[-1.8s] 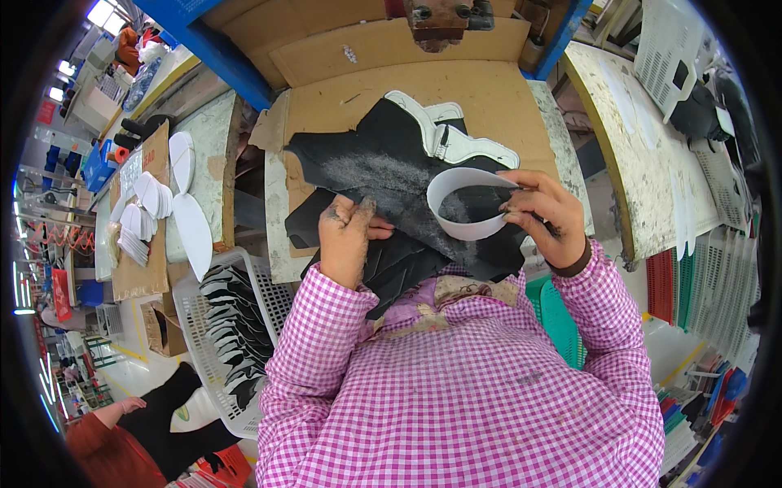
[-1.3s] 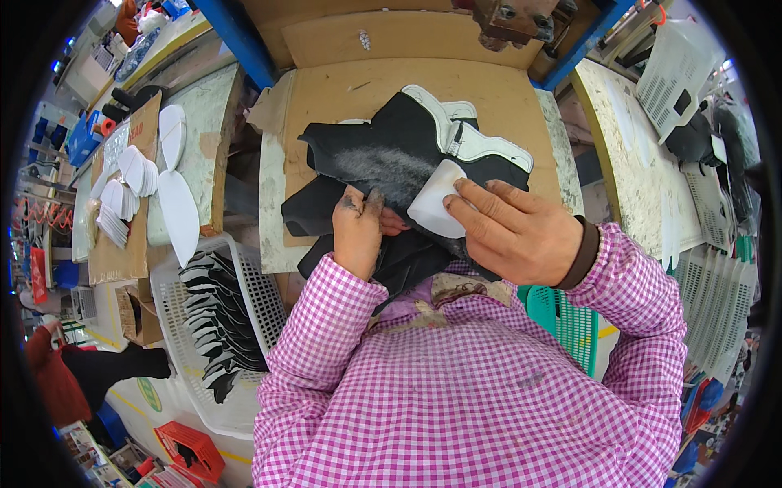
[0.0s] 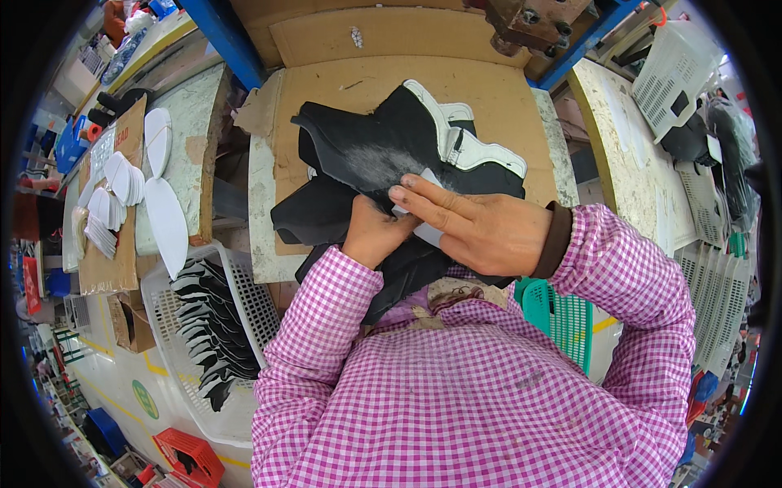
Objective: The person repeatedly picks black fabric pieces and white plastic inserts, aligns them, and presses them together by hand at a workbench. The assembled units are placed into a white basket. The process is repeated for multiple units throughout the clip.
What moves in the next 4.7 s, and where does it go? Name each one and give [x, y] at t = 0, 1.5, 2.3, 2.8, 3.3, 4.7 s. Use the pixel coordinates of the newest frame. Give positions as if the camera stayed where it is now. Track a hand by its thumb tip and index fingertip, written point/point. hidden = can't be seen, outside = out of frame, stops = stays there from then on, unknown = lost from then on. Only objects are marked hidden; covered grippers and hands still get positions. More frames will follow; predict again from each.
black fabric shoe upper with white trim: [393, 161] [383, 173] [418, 197] [405, 147] [466, 174] [205, 416]
white half-oval plastic insert: [423, 207] [400, 207] [401, 200] [402, 193] [460, 216] hidden
left hand: [420, 210]/[415, 193] [356, 197]/[351, 187] [410, 236]/[405, 204] [332, 209]/[337, 197] [426, 261]/[416, 226] [195, 425]/[188, 426]
right hand: [455, 238]/[413, 202] [505, 211]/[510, 188] [398, 254]/[392, 216] [454, 243]/[431, 211] [461, 222]/[460, 200] [293, 310]/[234, 315]

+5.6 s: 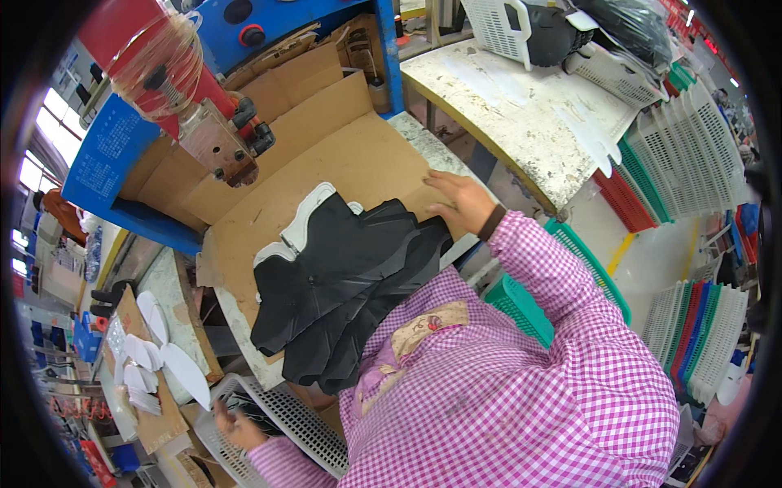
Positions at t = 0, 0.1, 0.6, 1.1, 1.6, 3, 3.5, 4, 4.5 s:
black fabric shoe upper with white trim: [328, 268] [328, 268] [299, 266] [272, 259] [252, 232] [292, 230] [271, 236] [275, 218] [329, 189]
left hand: [237, 416]/[218, 405] [251, 379]/[232, 363] [338, 355]/[347, 323] [232, 302]/[225, 284] [185, 301]/[188, 281] [226, 289]/[217, 281] [204, 301]/[195, 291] [200, 286]/[193, 275] [236, 254]/[229, 246]
right hand: [431, 208]/[427, 180] [392, 216]/[392, 183] [337, 220]/[337, 193] [366, 221]/[358, 207] [336, 167]/[333, 160] [412, 171]/[410, 165] [376, 165]/[373, 163] [384, 150]/[383, 146] [453, 133]/[451, 131]

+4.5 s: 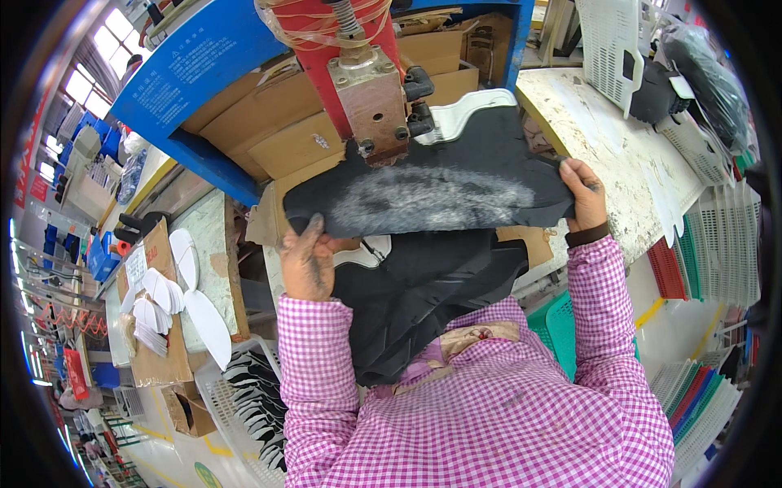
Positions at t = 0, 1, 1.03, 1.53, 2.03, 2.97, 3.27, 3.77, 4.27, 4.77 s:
black fabric shoe upper with white trim: [430, 183] [399, 214] [401, 210] [419, 271] [416, 253] [416, 253] [416, 253] [416, 253] [407, 272] [405, 263]
white half-oval plastic insert: [661, 207] [661, 207] [661, 207] [661, 207] [661, 207] [399, 279] [451, 269] [452, 257] [462, 224] [445, 261]
left hand: [311, 224]/[304, 212] [284, 259]/[279, 239] [287, 254]/[282, 235] [295, 277]/[297, 267] [246, 278]/[250, 269] [367, 338]/[359, 251] [438, 315]/[434, 263] [437, 340]/[397, 274] [371, 316]/[379, 305] [380, 291]/[382, 296]
right hand: [560, 165]/[557, 161] [538, 194]/[538, 187] [543, 190]/[543, 183] [580, 261]/[580, 246] [667, 244]/[669, 239] [492, 276]/[498, 266] [478, 271]/[480, 260] [489, 254]/[485, 251] [500, 237]/[495, 236] [498, 271]/[497, 262]

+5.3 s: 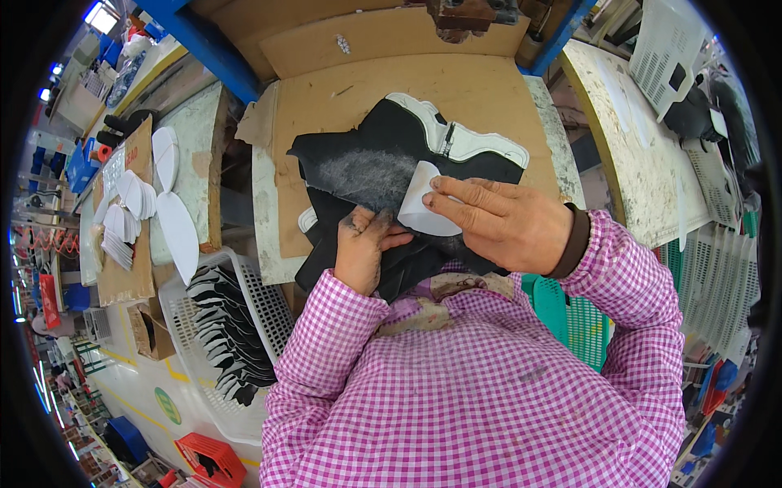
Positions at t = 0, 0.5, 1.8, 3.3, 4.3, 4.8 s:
black fabric shoe upper with white trim: [397, 173] [395, 173] [387, 148] [401, 132] [465, 150] [446, 172]
white half-oval plastic insert: [423, 201] [423, 203] [405, 194] [395, 177] [462, 183] [443, 192]
left hand: [385, 210]/[393, 206] [385, 213]/[394, 203] [393, 187]/[393, 182] [384, 186]/[375, 173] [446, 219]/[436, 187] [469, 228]/[460, 192]
right hand: [479, 226]/[436, 208] [475, 233]/[432, 212] [481, 224]/[411, 158] [438, 219]/[422, 171] [470, 200]/[482, 172] [463, 212]/[473, 167]

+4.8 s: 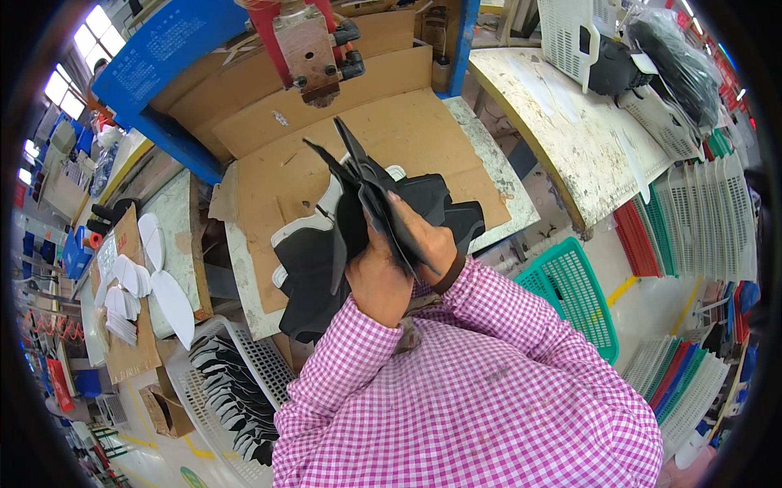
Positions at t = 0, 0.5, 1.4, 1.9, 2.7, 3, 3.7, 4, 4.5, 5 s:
black fabric shoe upper with white trim: [379, 207] [356, 213] [220, 476] [277, 444] hidden hidden hidden hidden hidden hidden
white half-oval plastic insert: [393, 229] [373, 247] hidden hidden hidden hidden hidden hidden hidden hidden
black fabric shoe upper with white trim: [324, 250] [324, 250] [324, 250] [324, 250] [357, 185] [342, 204] [292, 178] [403, 165] [360, 143] [368, 164]
left hand: [408, 249]/[390, 220] [332, 326]/[333, 306] outside/[202, 485] [277, 443]/[276, 445] [328, 312]/[344, 264] [284, 247]/[286, 231] [200, 245]/[206, 226] [286, 188]/[309, 181] [254, 171]/[264, 165] [258, 201]/[270, 196]
right hand: [403, 237]/[395, 196] [402, 228]/[399, 206] [271, 333]/[235, 346] [380, 250]/[350, 225] [427, 122]/[432, 101] [429, 155]/[427, 137] [417, 141]/[411, 127] [527, 163]/[524, 150] [479, 119]/[479, 111] [491, 139]/[490, 133]

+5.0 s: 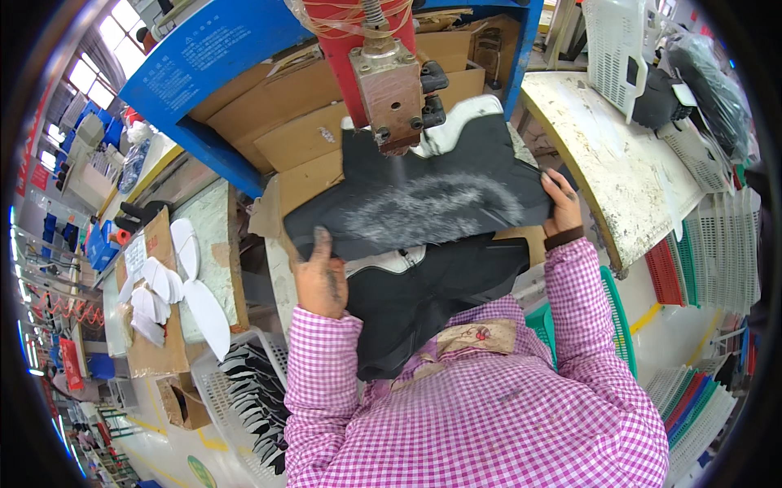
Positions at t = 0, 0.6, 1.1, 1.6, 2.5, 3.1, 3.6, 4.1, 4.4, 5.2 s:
black fabric shoe upper with white trim: [422, 195] [400, 174] [365, 177] [366, 197] [429, 263] [377, 271] [377, 271] [377, 271] [377, 271] [401, 266]
white half-oval plastic insert: [668, 205] [668, 205] [668, 205] [668, 205] [668, 205] [677, 193] [477, 256] [441, 270] [444, 266] [460, 235]
left hand: [308, 229]/[320, 222] [287, 210]/[300, 200] [243, 222]/[256, 208] [235, 242]/[248, 228] [263, 267]/[278, 266] [235, 266]/[239, 256] [401, 240]/[423, 198] [428, 303]/[415, 254] [434, 295]/[429, 251] [363, 303]/[367, 290]
right hand: [542, 175]/[541, 168] [531, 150]/[528, 143] [495, 147]/[492, 138] [487, 175]/[486, 164] [655, 231]/[660, 226] [689, 230]/[694, 230] [561, 259]/[558, 254] [479, 245]/[477, 238] [464, 266]/[463, 257] [497, 241]/[496, 240]

